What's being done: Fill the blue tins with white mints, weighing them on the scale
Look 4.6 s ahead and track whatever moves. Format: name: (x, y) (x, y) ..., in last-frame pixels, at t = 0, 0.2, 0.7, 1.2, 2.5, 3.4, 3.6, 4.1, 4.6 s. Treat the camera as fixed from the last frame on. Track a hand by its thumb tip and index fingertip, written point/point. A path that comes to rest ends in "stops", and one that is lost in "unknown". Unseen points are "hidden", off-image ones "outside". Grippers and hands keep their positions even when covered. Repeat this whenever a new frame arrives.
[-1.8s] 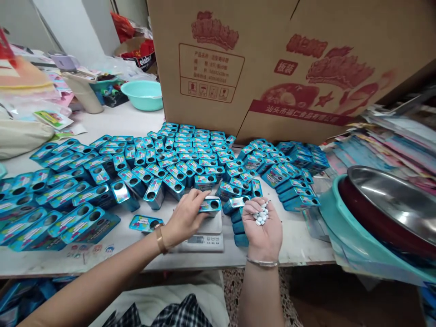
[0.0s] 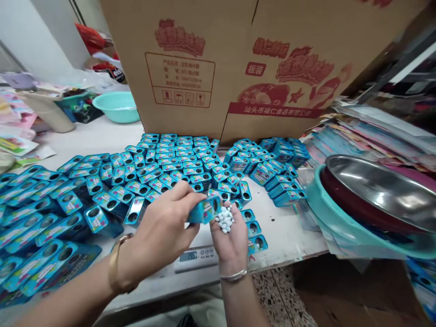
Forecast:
blue tin: (204, 211) (203, 213) (198, 211) (191, 224) (196, 220) (190, 223) (190, 223) (194, 220) hidden
handful of white mints: (224, 219) (218, 221) (221, 221) (238, 221) (218, 207) (244, 212) (244, 214) (230, 212) (217, 211)
left hand: (192, 218)/(205, 205) (190, 216)/(207, 205) (193, 218)/(199, 206) (190, 233)/(187, 203) (202, 228)/(200, 207) unknown
right hand: (230, 205)/(228, 203) (224, 206)/(223, 204) (228, 208)/(227, 206) (240, 205)/(242, 207) (226, 190)/(222, 190) (244, 194)/(247, 196) (244, 195)/(248, 197) (234, 193)/(234, 195) (223, 193)/(221, 194)

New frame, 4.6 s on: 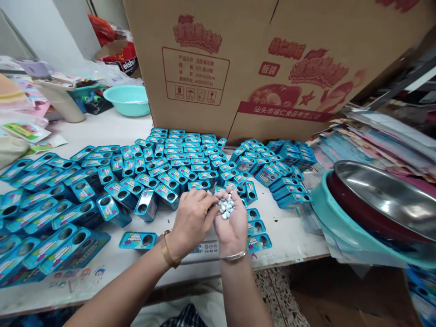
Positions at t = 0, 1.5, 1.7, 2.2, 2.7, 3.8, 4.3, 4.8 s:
blue tin: (138, 241) (138, 241) (135, 250) (196, 218) (201, 214) stops
handful of white mints: (226, 206) (233, 214) (235, 215) (243, 215) (243, 211) (225, 202) (252, 208) (257, 219)
left hand: (218, 206)/(219, 205) (100, 254)/(82, 238) (134, 256)/(134, 231) (200, 225)/(199, 211) (169, 230)/(133, 198) (209, 219)/(208, 204) (181, 220)/(176, 198) (178, 221)/(181, 206)
right hand: (233, 190)/(231, 190) (237, 200)/(237, 197) (240, 201)/(240, 199) (248, 200)/(249, 200) (248, 196)/(247, 196) (233, 184)/(228, 188) (251, 191)/(256, 197) (258, 201)/(263, 206)

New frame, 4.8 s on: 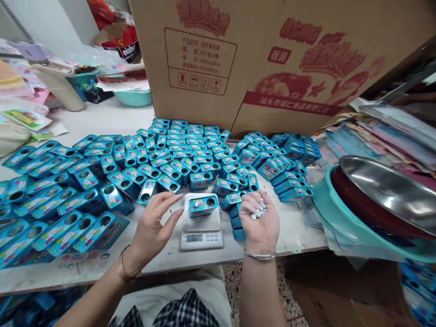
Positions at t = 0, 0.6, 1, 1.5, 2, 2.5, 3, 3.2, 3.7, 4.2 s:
blue tin: (203, 205) (206, 204) (204, 204) (202, 198) (212, 200) (211, 202) (207, 199) (210, 197) (207, 199) (203, 204)
handful of white mints: (259, 210) (234, 199) (234, 200) (226, 207) (216, 204) (216, 207) (216, 205) (216, 203) (245, 201) (249, 201)
left hand: (180, 210)/(183, 196) (211, 210)/(212, 193) (209, 212)/(209, 192) (200, 204)/(205, 190) (205, 204)/(222, 191) (207, 204)/(224, 187) (203, 203)/(220, 182) (203, 204)/(220, 181) (208, 206)/(205, 193) (167, 208)/(157, 186)
right hand: (261, 193)/(266, 198) (243, 183)/(241, 185) (239, 183)/(239, 186) (233, 194)/(231, 193) (221, 191)/(221, 189) (219, 193)/(220, 191) (222, 192)/(222, 189) (221, 192)/(220, 189) (248, 188)/(248, 189) (253, 186)/(255, 187)

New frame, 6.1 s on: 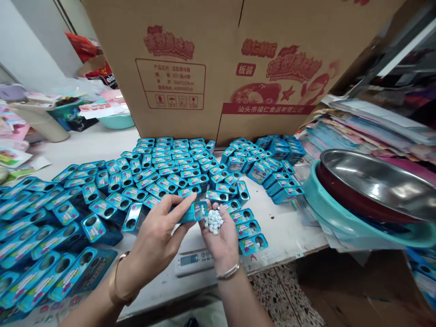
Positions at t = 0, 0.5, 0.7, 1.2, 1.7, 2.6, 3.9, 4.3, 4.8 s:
blue tin: (193, 212) (186, 214) (185, 211) (190, 220) (184, 223) (196, 221) (184, 228) (192, 226) (192, 226)
handful of white mints: (214, 221) (210, 222) (211, 220) (237, 217) (228, 218) (240, 219) (245, 225) (239, 225) (224, 228)
left hand: (192, 218)/(199, 195) (183, 222)/(189, 197) (182, 219)/(185, 196) (190, 227)/(188, 211) (155, 239)/(151, 221) (199, 217)/(201, 213) (190, 230)/(174, 196) (205, 229)/(201, 204) (211, 226)/(215, 224)
right hand: (218, 206)/(217, 203) (214, 207)/(213, 203) (216, 206)/(214, 204) (237, 202)/(239, 202) (231, 201)/(233, 202) (244, 205)/(246, 204) (246, 209)/(250, 208) (242, 209)/(244, 211) (226, 211)/(226, 212)

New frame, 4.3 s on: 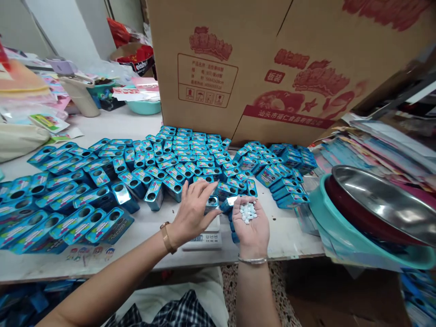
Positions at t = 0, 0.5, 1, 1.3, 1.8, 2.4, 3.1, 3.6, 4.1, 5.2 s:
blue tin: (210, 203) (210, 203) (210, 203) (209, 204) (185, 204) (158, 204) hidden hidden (149, 206) (149, 206)
blue tin: hidden hidden hidden hidden hidden hidden hidden (278, 174) (231, 170) (204, 205)
blue tin: hidden hidden hidden hidden hidden hidden hidden (276, 174) (232, 177) (162, 232)
handful of white mints: (248, 213) (234, 212) (258, 215) (258, 216) (258, 216) (267, 221) (311, 251) (308, 248) (312, 253) (252, 215)
left hand: (219, 209)/(219, 187) (226, 206)/(228, 205) (205, 184)/(207, 175) (209, 203)/(212, 183) (189, 210)/(191, 195) (168, 206)/(154, 184) (275, 174)/(287, 167) (274, 175)/(279, 171) (231, 180)/(234, 166) (159, 238)/(169, 228)
right hand: (252, 200)/(255, 200) (237, 199)/(238, 199) (263, 205)/(266, 204) (264, 204)/(267, 205) (262, 205)/(265, 203) (272, 210)/(277, 211) (319, 242)/(319, 243) (315, 238)/(316, 239) (319, 239)/(323, 240) (253, 200)/(255, 203)

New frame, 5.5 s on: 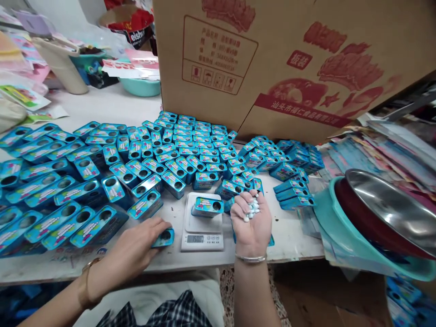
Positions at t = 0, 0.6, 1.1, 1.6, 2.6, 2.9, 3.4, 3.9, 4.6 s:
blue tin: (208, 207) (210, 206) (210, 206) (209, 206) (209, 206) (216, 208) (218, 209) (221, 212) (213, 208)
handful of white mints: (252, 208) (240, 197) (241, 200) (270, 214) (246, 206) (245, 205) (243, 208) (264, 215) (257, 216)
left hand: (154, 245)/(171, 230) (214, 215)/(219, 194) (214, 216)/(217, 198) (193, 208)/(196, 181) (210, 199)/(207, 200) (225, 207)/(226, 204) (238, 205)/(237, 204) (202, 167)/(206, 158) (216, 216)/(216, 203)
right hand: (257, 192)/(256, 196) (249, 182)/(245, 185) (250, 184)/(247, 188) (273, 197)/(278, 206) (255, 192)/(256, 196) (255, 191)/(254, 196) (248, 193)/(250, 197) (271, 202)/(276, 207) (262, 203)/(266, 207)

